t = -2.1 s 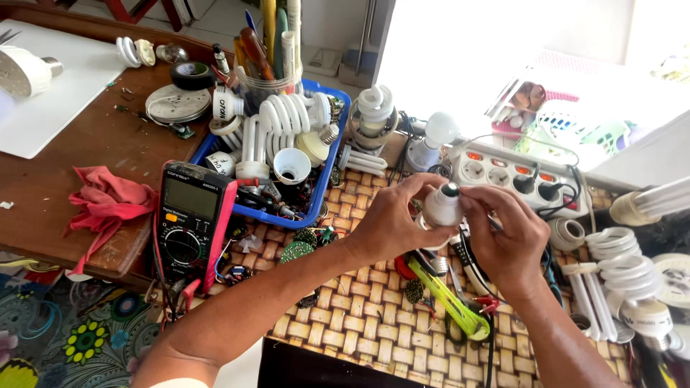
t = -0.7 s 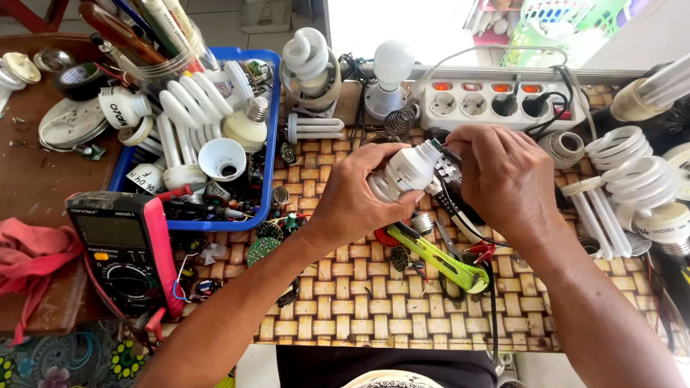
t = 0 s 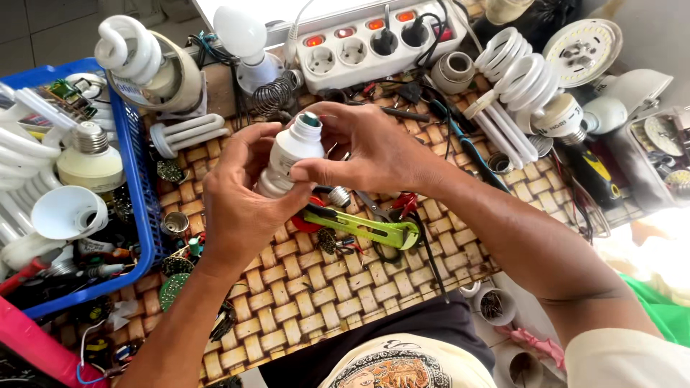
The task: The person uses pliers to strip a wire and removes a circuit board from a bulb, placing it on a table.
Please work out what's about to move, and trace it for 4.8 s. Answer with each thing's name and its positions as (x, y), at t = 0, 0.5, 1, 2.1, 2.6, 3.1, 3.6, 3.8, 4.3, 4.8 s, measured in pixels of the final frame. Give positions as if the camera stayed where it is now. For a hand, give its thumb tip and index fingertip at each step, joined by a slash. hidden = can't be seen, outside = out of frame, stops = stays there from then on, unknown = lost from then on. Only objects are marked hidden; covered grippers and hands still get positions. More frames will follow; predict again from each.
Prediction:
spiral CFL bulb with circuit board: (282, 170) (279, 162) (292, 173) (270, 171) (259, 167) (276, 165) (278, 166) (278, 163) (282, 163) (285, 166)
white plastic bulb housing: (299, 144) (372, 52) (389, 109) (393, 101) stops
black-handled needle-nose pliers: hidden hidden hidden (362, 183) (353, 75) (370, 60) (324, 108) (320, 110) (320, 110) (325, 99)
lime green utility knife: (361, 225) (361, 225) (361, 225) (375, 243) stops
left hand: (313, 179)/(281, 127) (309, 172)/(275, 130) (327, 188)/(299, 143) (310, 196)/(257, 140) (298, 182)/(248, 125) (307, 178)/(280, 132) (314, 179)/(278, 142) (310, 174)/(275, 138) (311, 179)/(283, 138) (319, 187)/(290, 137)
right hand: (295, 177)/(290, 137) (351, 88)/(354, 47) (380, 104)/(392, 85) (347, 161)/(355, 164) (377, 78)/(397, 105) (380, 80)/(393, 91) (317, 154)/(346, 143) (315, 152)/(340, 144) (315, 151)/(339, 145) (323, 149)/(345, 139)

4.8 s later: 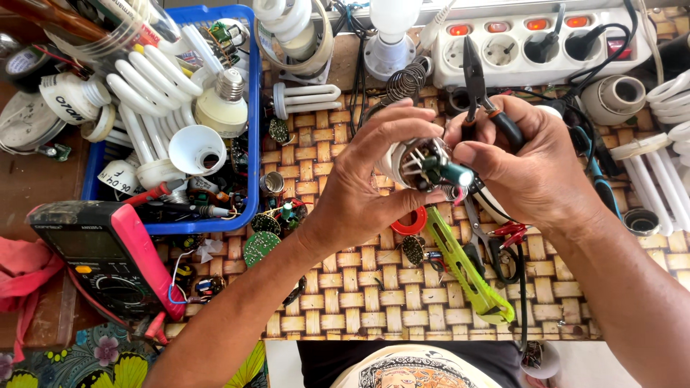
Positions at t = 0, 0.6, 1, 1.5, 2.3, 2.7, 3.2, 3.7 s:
spiral CFL bulb with circuit board: (416, 163) (429, 181) (430, 179) (427, 177) (372, 126) (375, 127) stops
black-handled needle-nose pliers: (481, 101) (485, 118) (480, 116) (480, 110) (459, 135) (451, 141) (453, 145) (447, 147)
left hand: (444, 195)/(435, 135) (436, 191)/(450, 171) (434, 179)/(451, 167) (443, 193)/(442, 151) (409, 135)/(366, 103) (410, 138)/(365, 98) (407, 137)/(364, 100) (406, 133)/(362, 95)
right hand: (459, 155)/(486, 150) (474, 182)/(500, 165) (470, 176)/(498, 161) (465, 165)/(495, 157) (450, 140)/(478, 151) (441, 144)/(471, 160) (444, 151)/(472, 160) (440, 150)/(468, 163)

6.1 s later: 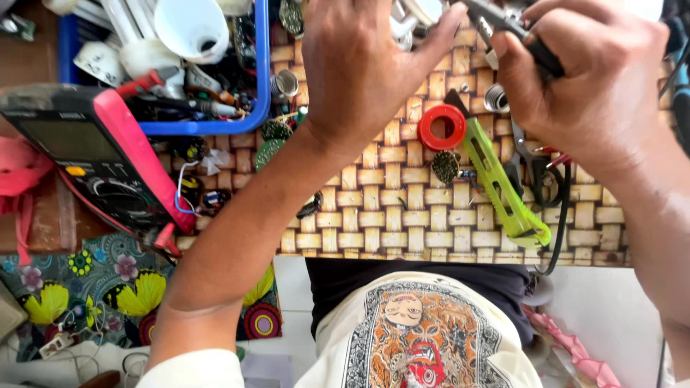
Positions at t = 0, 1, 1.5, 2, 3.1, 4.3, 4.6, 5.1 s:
spiral CFL bulb with circuit board: hidden outside (410, 2) outside outside (424, 16) stops
black-handled needle-nose pliers: (509, 29) (499, 41) (503, 39) (496, 42) (515, 20) (499, 33) (508, 32) (500, 35)
right hand: (504, 33)/(541, 63) (492, 52)/(529, 84) (496, 47)/(532, 81) (490, 53)/(532, 80) (505, 33)/(546, 48) (485, 43)/(536, 54) (493, 41)/(551, 65) (484, 46)/(543, 68)

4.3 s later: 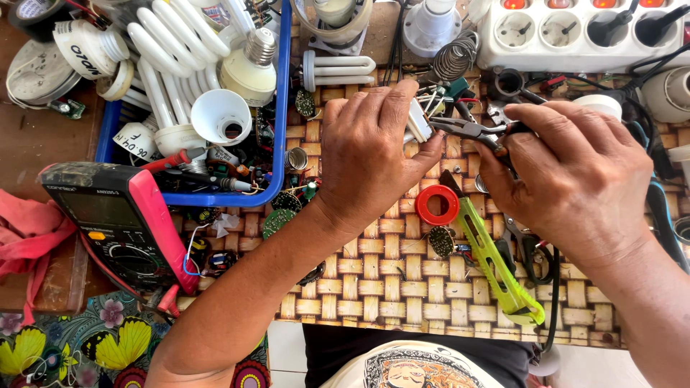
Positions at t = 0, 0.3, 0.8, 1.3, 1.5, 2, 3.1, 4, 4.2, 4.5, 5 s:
spiral CFL bulb with circuit board: (420, 116) (423, 117) (423, 118) (412, 109) (406, 102) (392, 93) (428, 111) (428, 118) (426, 117) (428, 120) (421, 119)
black-handled needle-nose pliers: (486, 134) (493, 133) (487, 136) (525, 112) (529, 109) (535, 103) (491, 136) (495, 140) (497, 139) (498, 136) (494, 143)
left hand: (442, 130)/(414, 86) (445, 130)/(414, 86) (445, 130)/(415, 86) (438, 122)/(408, 81) (436, 116)/(406, 68) (429, 100)/(392, 58) (433, 122)/(420, 75) (448, 130)/(420, 84) (447, 128)/(416, 82) (450, 132)/(421, 86) (445, 132)/(420, 88)
right hand: (475, 141)/(519, 153) (481, 140)/(533, 163) (473, 143)/(526, 165) (515, 122)/(563, 149) (518, 115)/(561, 142) (526, 109)/(558, 141) (483, 142)/(524, 158) (483, 147)/(542, 175) (485, 145)/(542, 174) (490, 142)/(539, 172) (483, 151)/(536, 174)

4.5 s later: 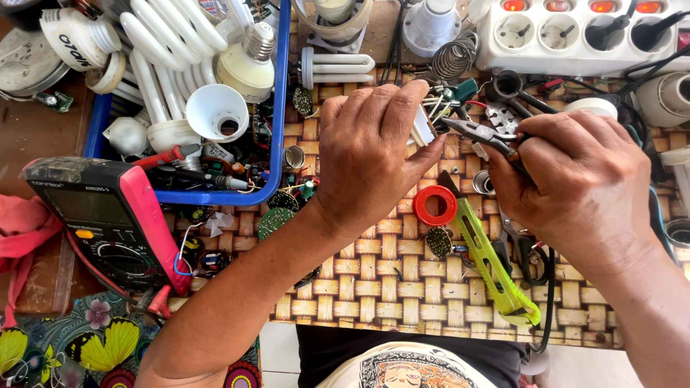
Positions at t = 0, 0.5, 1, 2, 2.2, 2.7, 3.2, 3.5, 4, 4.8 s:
spiral CFL bulb with circuit board: (426, 121) (419, 120) (422, 123) (414, 114) (432, 126) (457, 132) (449, 153) (448, 156) (439, 136) (402, 106)
black-handled needle-nose pliers: (495, 138) (491, 145) (487, 145) (529, 140) (549, 128) (561, 123) (547, 131) (535, 126) (538, 115) (491, 131)
left hand: (447, 133)/(420, 86) (443, 134)/(419, 88) (443, 140)/(421, 91) (452, 130)/(422, 80) (473, 155)/(441, 91) (463, 160)/(471, 96) (439, 117)/(474, 109) (449, 121)/(454, 130) (474, 160)/(444, 102) (440, 111)/(402, 72)
right hand: (487, 144)/(535, 175) (480, 152)/(532, 177) (475, 153)/(522, 176) (515, 143)/(531, 151) (505, 140)/(527, 143) (491, 154)/(502, 142) (471, 174)/(496, 157) (469, 166)/(491, 154) (507, 131)/(489, 134) (481, 138)/(505, 156)

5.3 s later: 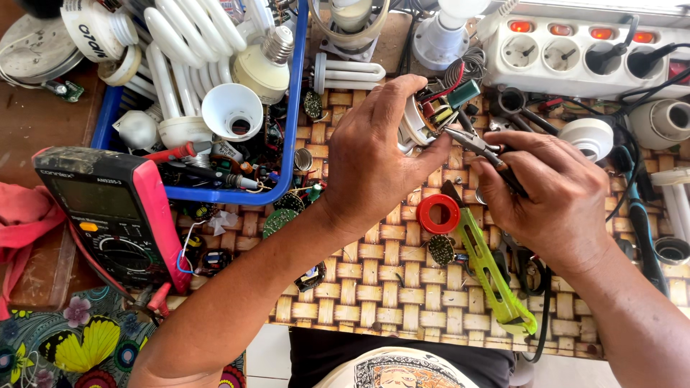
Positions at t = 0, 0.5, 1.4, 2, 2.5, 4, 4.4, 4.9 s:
spiral CFL bulb with circuit board: (420, 121) (423, 125) (428, 136) (425, 134) (421, 124) (428, 124) stops
left hand: (447, 131)/(423, 87) (450, 140)/(430, 89) (457, 145)/(434, 101) (456, 142)/(433, 101) (451, 135)/(425, 96) (440, 139)/(426, 94) (440, 141)/(425, 94) (436, 145)/(425, 93)
right hand: (481, 157)/(504, 179) (485, 160)/(511, 185) (489, 161)/(522, 186) (488, 156)/(525, 181) (488, 154)/(523, 179) (480, 157)/(509, 165) (480, 156)/(517, 172) (475, 157)/(513, 172)

